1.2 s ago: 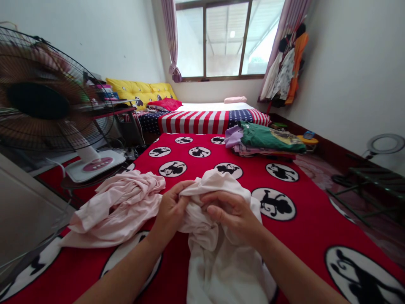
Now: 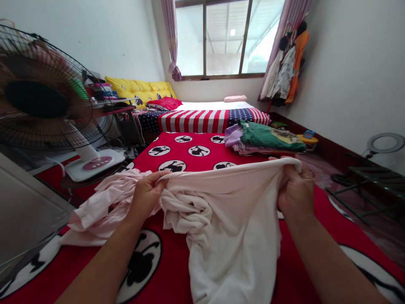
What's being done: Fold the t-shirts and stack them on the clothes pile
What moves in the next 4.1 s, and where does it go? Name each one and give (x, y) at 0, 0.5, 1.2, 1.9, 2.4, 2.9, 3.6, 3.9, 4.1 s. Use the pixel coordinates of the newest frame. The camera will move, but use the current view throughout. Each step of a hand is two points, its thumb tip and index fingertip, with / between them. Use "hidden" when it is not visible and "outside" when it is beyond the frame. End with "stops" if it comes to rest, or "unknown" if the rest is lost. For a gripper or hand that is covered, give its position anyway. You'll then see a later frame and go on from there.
white t-shirt: (228, 220) (195, 222) (200, 240) (210, 230) (192, 222) (227, 206) (265, 228) (240, 230) (235, 208)
left hand: (169, 178)/(170, 173) (146, 167)/(146, 171) (149, 170)/(149, 167) (166, 178)/(165, 177) (137, 168)/(136, 168) (179, 189)/(181, 181) (209, 212)/(222, 215) (142, 176)/(158, 177) (157, 132)/(163, 140)
right hand: (287, 160)/(287, 158) outside/(193, 295) (202, 211)/(207, 215) (225, 185)/(223, 187) (218, 241)/(231, 235) unknown

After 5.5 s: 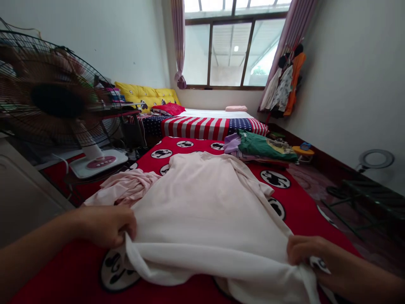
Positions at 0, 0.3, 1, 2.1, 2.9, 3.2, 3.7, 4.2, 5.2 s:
white t-shirt: (206, 220) (215, 221) (223, 212) (214, 203) stops
right hand: (302, 267)/(293, 264) (276, 207)/(273, 204) (286, 164)/(287, 161) (227, 170)/(232, 165) (226, 170)/(231, 165) (227, 171)/(232, 165) (225, 170)/(229, 163) (219, 162)/(223, 157) (214, 163)/(213, 158)

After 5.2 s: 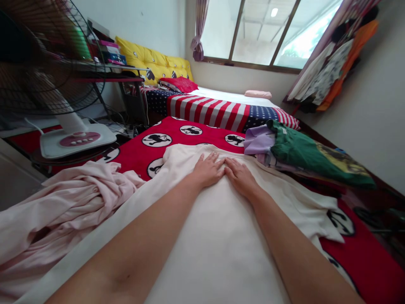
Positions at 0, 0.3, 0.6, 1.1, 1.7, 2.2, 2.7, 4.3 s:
white t-shirt: (215, 224) (215, 224) (215, 224) (215, 224) (215, 224) (215, 224) (215, 224) (216, 255)
left hand: (225, 169)/(226, 159) (220, 166)/(221, 154) (206, 158)/(209, 149) (219, 165)/(219, 155) (222, 167)/(219, 156) (222, 168)/(219, 157) (218, 170)/(218, 161) (93, 277)/(100, 252)
right hand: (228, 167)/(227, 159) (230, 168)/(232, 157) (234, 168)/(237, 157) (228, 170)/(229, 160) (225, 171)/(227, 159) (223, 173)/(229, 162) (229, 199)/(235, 182) (229, 198)/(234, 182)

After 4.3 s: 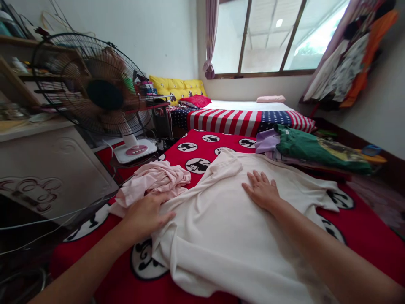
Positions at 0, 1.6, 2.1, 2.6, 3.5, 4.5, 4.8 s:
white t-shirt: (237, 220) (243, 217) (253, 229) (247, 226) (266, 233) (260, 228) (258, 219)
left hand: (173, 212)/(172, 205) (164, 221)/(165, 208) (177, 236)/(182, 231) (187, 240)/(189, 210) (197, 270)/(204, 271) (243, 211)/(244, 205) (247, 198)/(239, 182)

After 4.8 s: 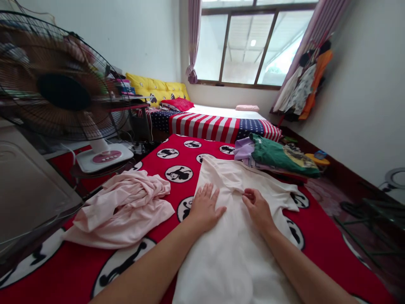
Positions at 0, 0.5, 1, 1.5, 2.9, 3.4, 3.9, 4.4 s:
white t-shirt: (237, 224) (238, 212) (240, 213) (239, 208) (244, 211) (241, 231) (241, 231) (245, 238)
left hand: (226, 206)/(219, 189) (227, 206)/(220, 189) (227, 205)/(220, 188) (226, 204)/(218, 185) (226, 204)/(218, 187) (225, 205)/(218, 188) (216, 211)/(217, 198) outside
right hand: (244, 194)/(245, 190) (222, 169)/(222, 168) (225, 160)/(223, 159) (214, 149)/(214, 149) (216, 160)/(215, 159) (233, 203)/(228, 190) outside (234, 287)/(231, 290)

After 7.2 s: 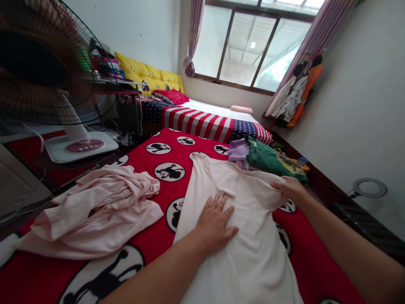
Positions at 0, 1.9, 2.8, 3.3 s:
white t-shirt: (240, 228) (216, 235) (222, 215) (222, 216)
left hand: (239, 228)/(235, 206) (216, 196)/(215, 183) (231, 215)/(228, 199) (229, 211)/(223, 192)
right hand: (271, 181)/(274, 184) outside (232, 166)/(231, 166) (224, 174)/(222, 170)

